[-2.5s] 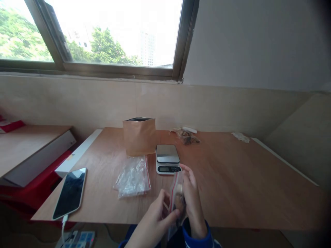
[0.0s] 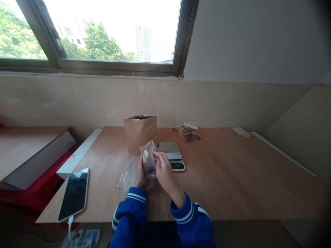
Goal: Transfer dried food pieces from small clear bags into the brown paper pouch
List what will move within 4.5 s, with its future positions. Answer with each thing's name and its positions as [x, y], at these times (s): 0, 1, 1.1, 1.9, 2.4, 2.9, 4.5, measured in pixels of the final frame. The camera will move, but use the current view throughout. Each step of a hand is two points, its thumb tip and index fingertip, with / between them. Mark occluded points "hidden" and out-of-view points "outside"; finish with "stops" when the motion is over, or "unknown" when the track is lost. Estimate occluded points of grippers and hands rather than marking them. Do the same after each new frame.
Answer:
clear zip bag of dried food: [149, 159] [143, 158] [141, 158] [144, 161] stops
handful of white and brown dried pieces: hidden hidden hidden [146, 164] [148, 160] [150, 134] [140, 129]
left hand: [144, 154]/[152, 153] [140, 157]/[145, 155] [141, 157]/[145, 155] [139, 157]/[145, 156] [138, 156]/[145, 155] [142, 157]/[143, 156] [144, 158]/[144, 158]
right hand: [159, 160]/[152, 153] [139, 169]/[139, 160] [140, 168]/[139, 163] [142, 173]/[144, 159] [144, 164]/[148, 157] [147, 136]/[147, 129] [147, 132]/[136, 124]

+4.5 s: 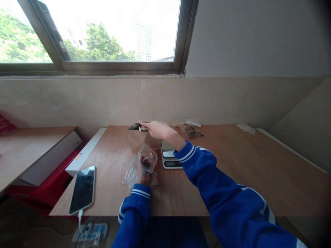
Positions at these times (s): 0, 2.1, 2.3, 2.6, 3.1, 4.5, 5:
dark dried food pieces: hidden [152, 167] [151, 168] [152, 166] [150, 158] hidden hidden
left hand: [147, 156]/[147, 156] [142, 154]/[149, 154] [144, 154]/[151, 155] [143, 154]/[151, 154] [142, 155]/[148, 156] stops
right hand: [150, 130]/[139, 123] [150, 178]/[146, 169] [151, 180]/[147, 168] [151, 176]/[147, 169] [147, 162]/[145, 161] [141, 130]/[145, 130] [149, 142]/[144, 144]

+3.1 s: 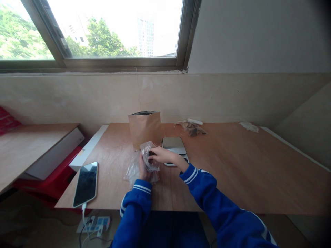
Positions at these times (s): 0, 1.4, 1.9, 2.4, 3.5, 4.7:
dark dried food pieces: hidden hidden hidden hidden [153, 169] [147, 114]
left hand: [143, 152]/[149, 153] [143, 151]/[147, 151] [141, 153]/[148, 149] [146, 151]/[153, 149] [146, 151]/[152, 150] [139, 154]/[143, 148]
right hand: [148, 159]/[146, 158] [143, 127]/[146, 128] [150, 139]/[145, 141] unknown

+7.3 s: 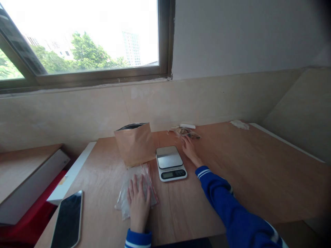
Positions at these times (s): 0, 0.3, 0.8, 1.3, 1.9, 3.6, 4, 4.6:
clear zip bag of dried food: [190, 135] [190, 134] [209, 163] [192, 211] [159, 186] [151, 182] [143, 176] [144, 174]
left hand: [145, 187]/[141, 176] [146, 190]/[143, 177] [145, 187]/[141, 177] [175, 203]/[173, 186] [163, 189]/[165, 195] [144, 171]/[153, 171] [140, 169]/[147, 164] [139, 171]/[147, 169]
right hand: [185, 144]/[181, 136] [180, 140]/[180, 132] [210, 161]/[208, 159] [199, 195]/[195, 193] [167, 199]/[163, 194] [176, 209]/[176, 192] [150, 182]/[146, 166] unknown

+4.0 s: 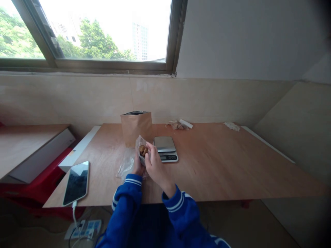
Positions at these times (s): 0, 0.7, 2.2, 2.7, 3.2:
dark dried food pieces: hidden hidden [151, 135] [133, 115] [133, 117]

